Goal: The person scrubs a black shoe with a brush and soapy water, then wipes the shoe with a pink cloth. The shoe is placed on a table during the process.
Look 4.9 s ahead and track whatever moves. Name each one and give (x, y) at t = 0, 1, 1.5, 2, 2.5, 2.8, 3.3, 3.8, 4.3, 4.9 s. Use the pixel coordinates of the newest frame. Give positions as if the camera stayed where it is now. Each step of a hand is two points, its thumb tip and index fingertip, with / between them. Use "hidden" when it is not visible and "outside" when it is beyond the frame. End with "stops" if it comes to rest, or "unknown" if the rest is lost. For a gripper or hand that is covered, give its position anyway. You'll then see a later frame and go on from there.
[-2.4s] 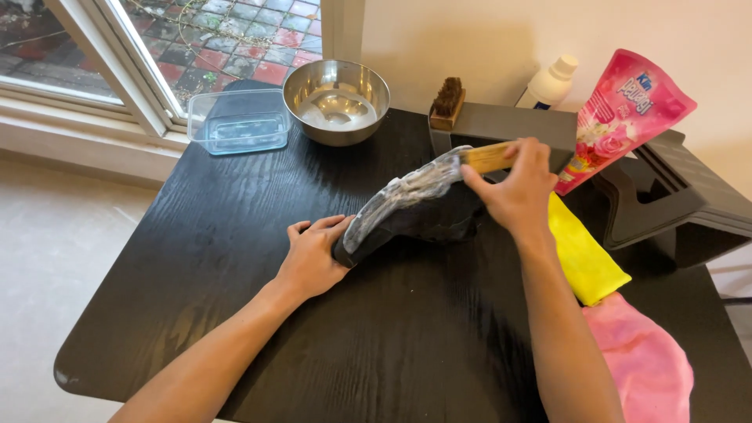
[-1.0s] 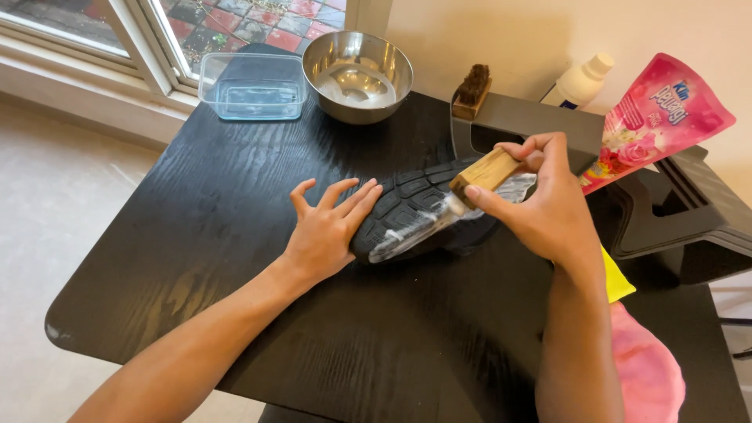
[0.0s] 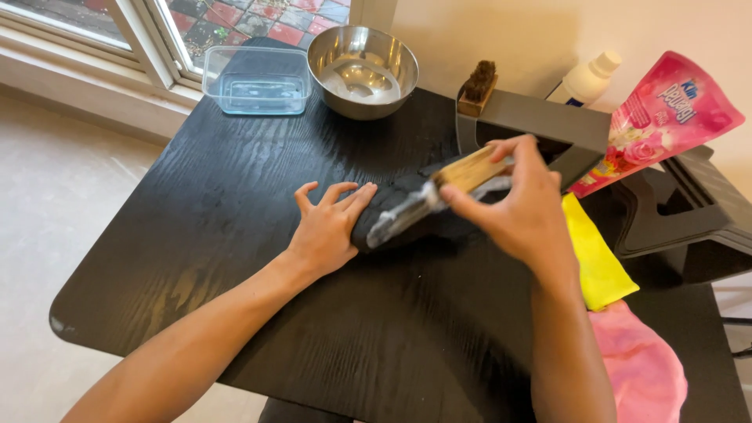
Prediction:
black shoe: (429, 207) (426, 201) (424, 198) (430, 200) (411, 200) (426, 199) (435, 197) stops
wooden scrub brush with blue bristles: (472, 172) (402, 183) (488, 152) (409, 180) (437, 155) (413, 170) (428, 169) (472, 160) (474, 164) (423, 174)
left hand: (352, 238)/(371, 188) (359, 235)/(366, 191) (364, 230)/(367, 194) (361, 232)/(364, 200) (366, 225)/(366, 197) (366, 228)/(363, 198) stops
right hand: (447, 193)/(494, 165) (383, 221)/(426, 191) (460, 171)/(507, 162) (381, 222)/(434, 187) (409, 185)/(462, 166) (387, 208)/(436, 180) (407, 210)/(459, 165) (442, 180)/(496, 158) (439, 183)/(500, 164) (394, 212)/(450, 182)

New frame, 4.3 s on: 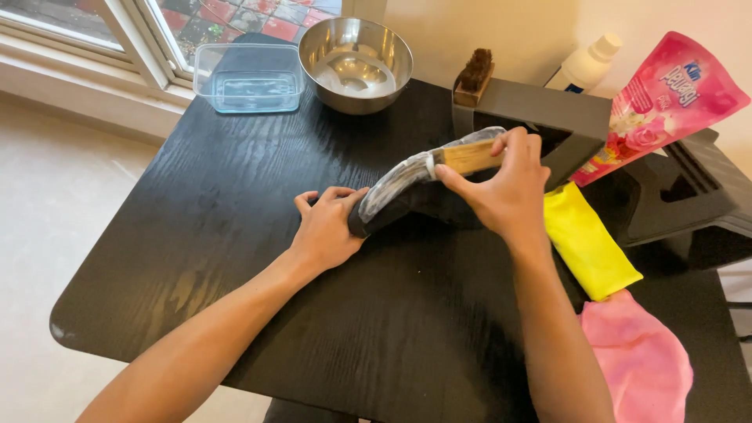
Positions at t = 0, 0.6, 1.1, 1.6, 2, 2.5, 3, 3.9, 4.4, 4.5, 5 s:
wooden scrub brush with blue bristles: (471, 156) (418, 169) (528, 148) (514, 142) (523, 136) (530, 129) (533, 125) (523, 141) (531, 133) (509, 131) (498, 141)
right hand: (436, 177)/(497, 155) (391, 208)/(446, 176) (496, 168)/(555, 149) (480, 162)/(535, 145) (497, 153)/(552, 143) (500, 154)/(556, 144) (508, 162)/(554, 148) (505, 148)/(556, 141) (501, 142)/(559, 133) (479, 142)/(535, 130) (467, 167)/(522, 138)

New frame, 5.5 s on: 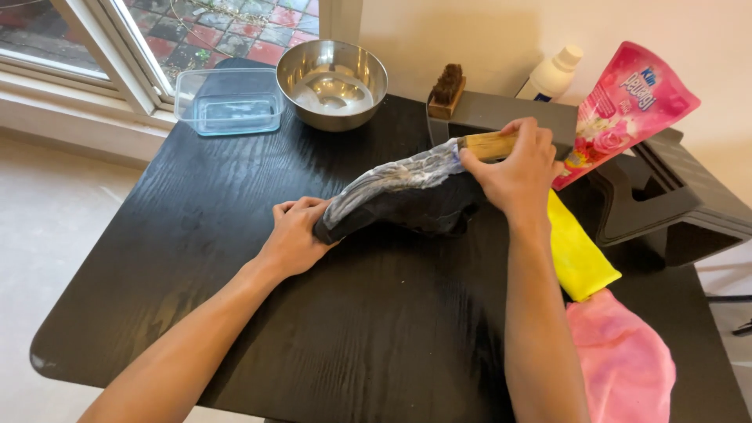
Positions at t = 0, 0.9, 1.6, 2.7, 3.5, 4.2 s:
black shoe: (402, 195) (408, 210) (401, 198) (393, 199) (397, 197) (388, 202)
wooden scrub brush with blue bristles: (490, 146) (504, 147) (480, 148) (450, 145) (458, 143) (405, 155)
left hand: (343, 234)/(343, 209) (334, 234)/(344, 189) (341, 235)/(337, 220) (350, 234)/(337, 224) (347, 238)/(339, 215) (346, 236)/(338, 213)
right hand: (460, 158)/(506, 136) (508, 136)/(516, 137) (455, 158)/(479, 130) (416, 156)/(445, 129) (419, 154)/(443, 132) (374, 172)/(392, 142)

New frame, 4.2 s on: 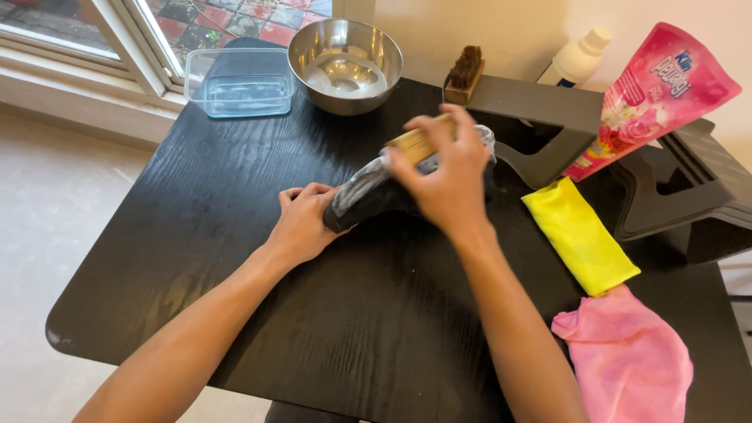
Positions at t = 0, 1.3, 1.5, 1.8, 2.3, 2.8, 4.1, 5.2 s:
black shoe: (399, 190) (405, 190) (408, 189) (413, 195) (402, 196) (414, 194) (408, 190) (414, 188)
wooden scrub brush with blue bristles: (421, 141) (435, 128) (451, 126) (454, 135) (408, 150) (447, 144) (377, 172) (388, 171)
left hand: (357, 224)/(348, 200) (350, 227)/(352, 189) (350, 224)/(357, 187) (348, 225)/(356, 186) (348, 226)/(352, 190) (345, 227)/(354, 188) (356, 228)/(349, 199) (356, 235)/(357, 203)
right hand: (388, 158)/(408, 128) (415, 174)/(461, 87) (434, 173)/(472, 83) (430, 146)/(474, 100) (381, 166)/(407, 121) (419, 156)/(443, 121) (350, 202)/(372, 154) (362, 201)/(384, 149)

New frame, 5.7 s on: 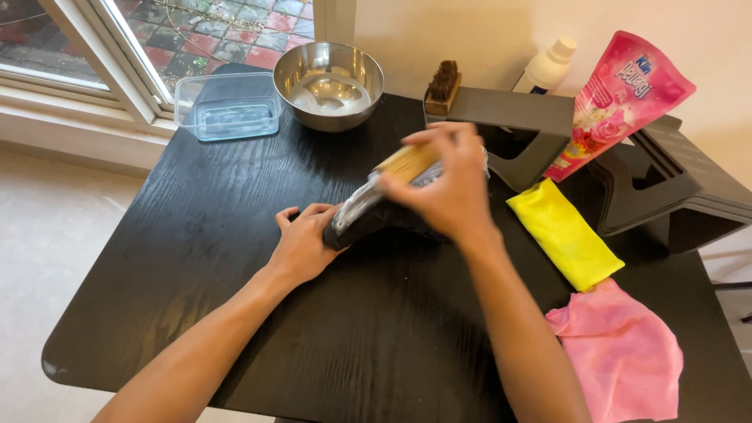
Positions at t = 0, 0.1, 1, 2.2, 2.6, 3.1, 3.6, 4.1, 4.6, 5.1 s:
black shoe: (399, 209) (402, 204) (427, 200) (441, 194) (433, 193) (450, 184) (410, 202) (399, 208) (399, 204) (393, 205)
wooden scrub brush with blue bristles: (408, 163) (447, 148) (339, 214) (351, 201) (338, 211) (356, 197) (473, 146) (398, 166) (441, 154) (411, 160)
left hand: (352, 244)/(347, 214) (353, 244)/(347, 213) (350, 244)/(342, 228) (343, 237)/(337, 226) (350, 236)/(343, 214) (341, 246)/(336, 228) (353, 244)/(347, 213) (349, 251)/(345, 213) (349, 239)/(339, 191) (349, 240)/(340, 203)
right hand: (381, 184)/(407, 145) (421, 161)/(449, 133) (317, 257)/(326, 200) (326, 239)/(341, 188) (316, 254)/(324, 201) (336, 237)/(347, 182) (445, 156)/(481, 135) (373, 187)/(396, 145) (416, 170)/(442, 141) (382, 179)/(409, 144)

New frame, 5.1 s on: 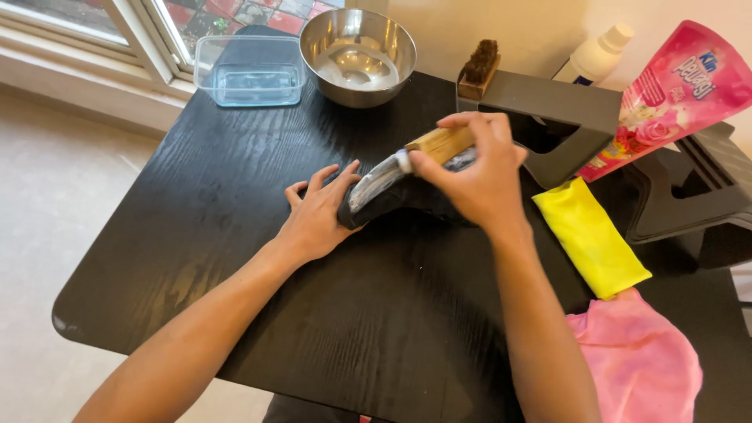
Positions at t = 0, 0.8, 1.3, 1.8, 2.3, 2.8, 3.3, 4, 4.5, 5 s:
black shoe: (414, 190) (424, 177) (415, 183) (408, 182) (405, 181) (407, 182) (409, 182) (408, 187) stops
wooden scrub brush with blue bristles: (442, 145) (515, 145) (464, 146) (467, 148) (484, 145) (517, 152) (533, 149) (489, 139) (530, 132) (536, 136)
left hand: (365, 223)/(359, 183) (360, 222)/(357, 187) (360, 217)/(355, 182) (355, 216)/(345, 183) (350, 216)/(338, 184) (348, 214)/(340, 181) (349, 213)/(338, 182) (348, 217)/(340, 174) (351, 217)/(341, 179) (349, 219)/(339, 186)
right hand: (409, 163)/(442, 127) (473, 152)/(519, 135) (426, 161)/(465, 133) (432, 175)/(467, 135) (447, 165)/(488, 132) (499, 152)/(525, 138) (527, 135)/(547, 137) (455, 154)/(499, 124) (503, 162)/(549, 117) (514, 147)/(568, 119)

